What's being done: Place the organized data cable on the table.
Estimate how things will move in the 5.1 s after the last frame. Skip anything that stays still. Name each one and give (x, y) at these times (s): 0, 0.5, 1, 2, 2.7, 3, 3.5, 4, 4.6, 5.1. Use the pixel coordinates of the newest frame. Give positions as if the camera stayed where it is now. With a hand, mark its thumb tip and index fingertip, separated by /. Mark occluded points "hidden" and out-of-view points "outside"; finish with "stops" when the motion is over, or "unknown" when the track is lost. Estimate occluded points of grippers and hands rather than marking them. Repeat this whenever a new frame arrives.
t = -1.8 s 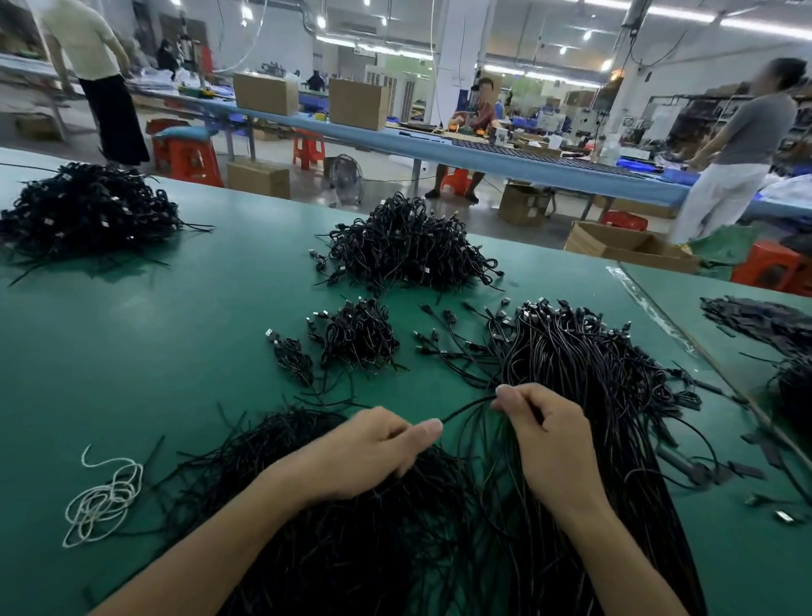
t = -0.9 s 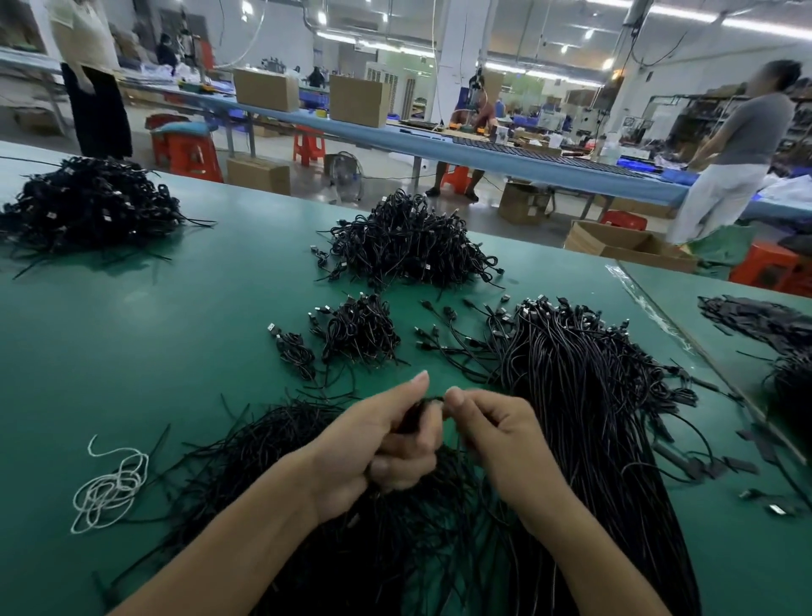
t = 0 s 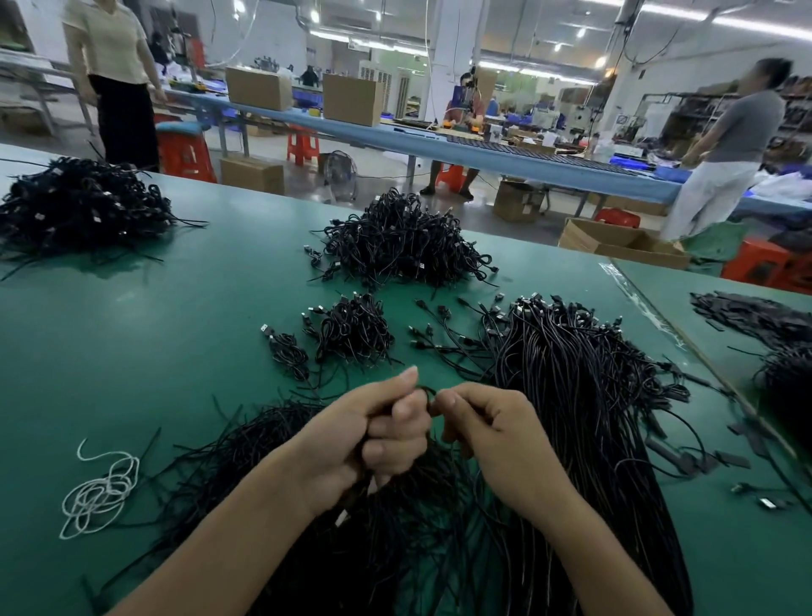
black USB data cable: (387, 432) (416, 445) (393, 469) (339, 424) (390, 429) (386, 415) (405, 418) (389, 472) (424, 500) (417, 461)
black twist tie: hidden hidden hidden hidden (429, 383) (409, 406) (376, 401) hidden hidden hidden
left hand: (422, 368)/(406, 413) (443, 401)/(436, 457) (437, 416)/(402, 473) (332, 347)/(346, 418) (404, 391)/(429, 412) (395, 363)/(436, 379) (413, 366)/(405, 436) (439, 410)/(414, 471) (443, 541)/(439, 520) (441, 507)/(438, 487)
right hand: (439, 393)/(430, 423) (423, 436)/(432, 449) (426, 436)/(437, 439) (387, 476)/(403, 467) (438, 391)/(436, 394) (426, 418)/(424, 409) (415, 428)/(415, 455) (412, 456)/(402, 464) (405, 476)/(401, 482) (413, 457)/(412, 456)

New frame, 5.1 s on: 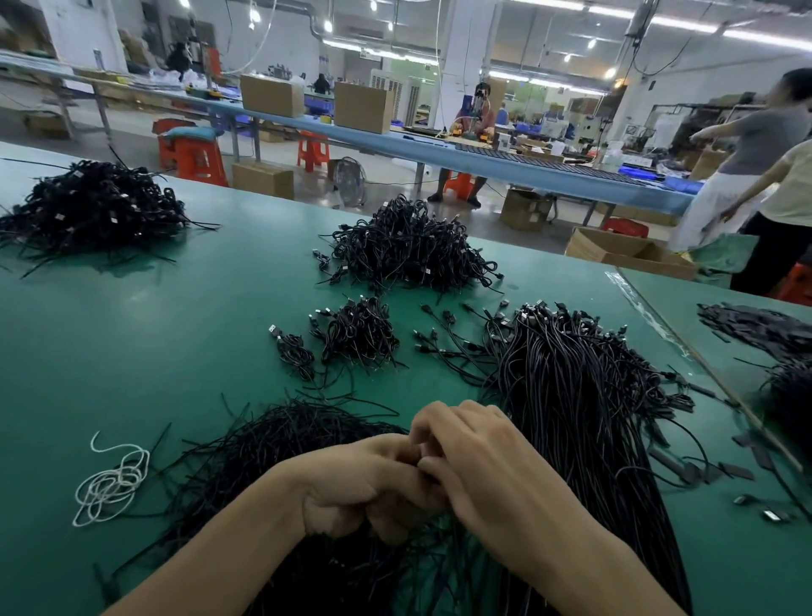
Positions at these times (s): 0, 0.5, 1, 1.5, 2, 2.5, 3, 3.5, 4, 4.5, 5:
black USB data cable: (420, 460) (414, 447) (435, 405) (409, 450) (425, 407) (428, 423) (429, 415) (435, 417) (337, 330) (319, 326) hidden
left hand: (442, 505)/(440, 485) (445, 409)/(467, 410) (440, 418)/(430, 390) (422, 384)/(430, 404) (420, 410)/(452, 429) (454, 442)/(452, 430) (401, 365)/(457, 428) (426, 445)/(432, 440) (341, 340)/(336, 339) (361, 351)/(373, 345) (457, 417)/(481, 392)
right hand: (416, 456)/(415, 454) (450, 422)/(450, 430) (448, 405)/(471, 415) (429, 434)/(471, 436) (434, 409)/(468, 426) (441, 414)/(475, 425) (434, 414)/(467, 439) (435, 437)/(469, 444) (491, 436)/(501, 434) (499, 432)/(501, 440) (494, 390)/(492, 408)

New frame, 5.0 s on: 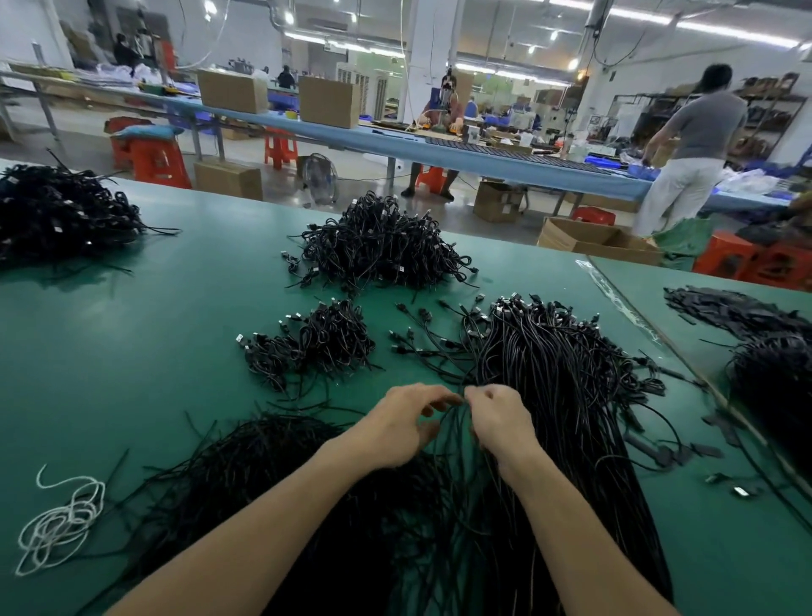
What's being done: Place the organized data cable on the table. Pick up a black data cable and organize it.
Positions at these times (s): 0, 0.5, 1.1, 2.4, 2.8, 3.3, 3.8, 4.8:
black USB data cable: (464, 409) (465, 423) (410, 430) (395, 430) (413, 432) (371, 413) (434, 439) (401, 461)
left hand: (435, 421)/(459, 394) (390, 403)/(410, 399) (410, 410)/(423, 384) (399, 346)/(421, 403) (418, 386)/(414, 454) (362, 346)/(408, 348) (444, 389)/(420, 445) (417, 401)/(417, 470)
right hand: (471, 390)/(470, 410) (482, 446)/(482, 451) (370, 424)/(379, 457) (416, 414)/(411, 447) (415, 402)/(426, 414) (385, 439)/(400, 473) (433, 433)/(459, 454) (401, 437)/(405, 441)

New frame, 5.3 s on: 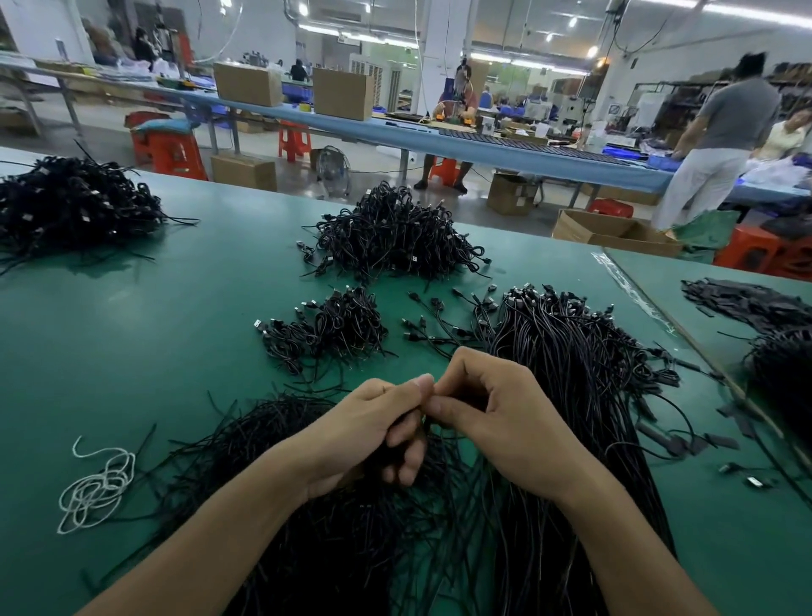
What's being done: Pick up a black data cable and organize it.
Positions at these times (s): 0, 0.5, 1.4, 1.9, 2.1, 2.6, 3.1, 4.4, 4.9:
black USB data cable: (396, 445) (400, 418) (354, 397) (385, 405) (391, 400) (382, 469) (397, 485) (403, 436) (415, 401)
black twist tie: hidden hidden (445, 433) (398, 404) (402, 408) hidden hidden hidden hidden
left hand: (436, 377)/(396, 440) (403, 367)/(432, 430) (350, 365)/(364, 421) (376, 354)/(426, 384) (375, 350)/(420, 408) (407, 435)/(395, 457) (423, 531)/(421, 508) (419, 415)/(441, 404) (408, 413)/(414, 370)
right hand: (423, 400)/(439, 406) (400, 387)/(408, 392) (447, 409)/(448, 424) (400, 408)/(381, 398) (404, 412)/(401, 412) (391, 448)/(389, 449) (396, 467)/(395, 471) (427, 411)/(426, 419) (421, 412)/(444, 417)

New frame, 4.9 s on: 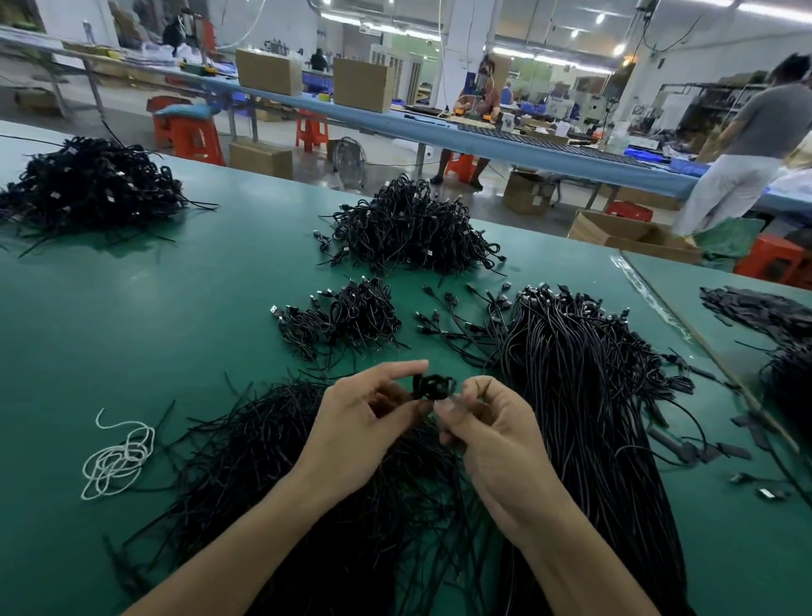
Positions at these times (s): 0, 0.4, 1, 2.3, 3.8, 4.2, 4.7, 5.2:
black USB data cable: (431, 391) (422, 445) (435, 384) (419, 395) hidden hidden hidden hidden
black USB data cable: hidden hidden hidden hidden hidden (467, 426) (446, 379) (466, 361)
left hand: (424, 403)/(432, 361) (440, 397)/(441, 406) (419, 379)/(450, 419) (434, 419)/(442, 399) (442, 400)/(471, 384) (422, 413)/(449, 392) (416, 346)/(418, 350) (411, 354)/(373, 369)
right hand: (437, 403)/(460, 408) (428, 415)/(471, 413) (444, 389)/(478, 405) (427, 416)/(468, 422) (493, 432)/(508, 421) (473, 446)/(472, 441) (474, 404)/(465, 402) (521, 418)/(532, 412)

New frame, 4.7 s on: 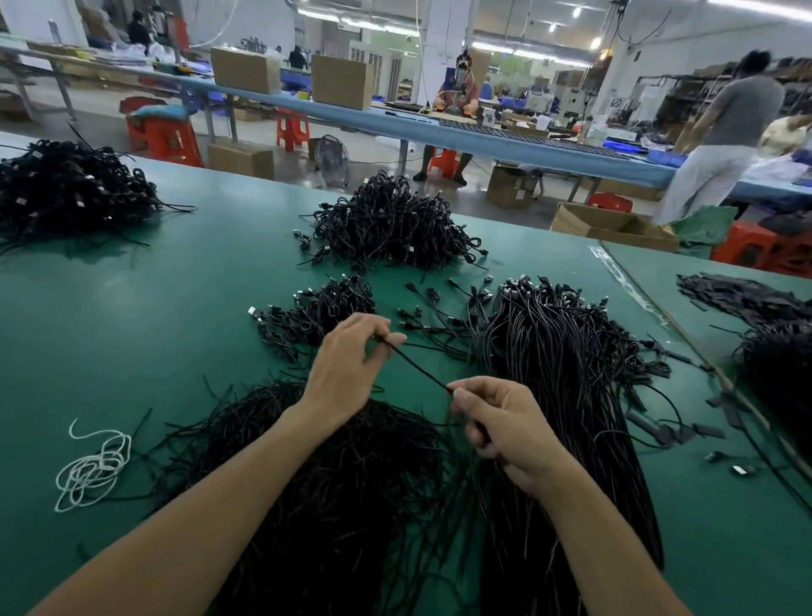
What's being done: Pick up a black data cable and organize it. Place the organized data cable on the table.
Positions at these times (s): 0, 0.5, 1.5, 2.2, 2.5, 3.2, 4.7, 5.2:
black USB data cable: (425, 372) (445, 354) (388, 387) (398, 404) (350, 355) (399, 388) (382, 412) (360, 423)
left hand: (395, 341)/(397, 345) (390, 349)/(352, 366) (367, 320)/(413, 327) (409, 332)/(438, 365) (347, 317)/(372, 313) (419, 344)/(431, 421) (400, 370)/(428, 407) (377, 376)/(361, 429)
right hand: (453, 396)/(445, 394) (501, 408)/(513, 402) (396, 414)/(408, 442) (408, 352)/(397, 386) (395, 408)/(391, 428) (435, 327)/(431, 347) (396, 390)/(407, 395) (416, 359)/(414, 380)

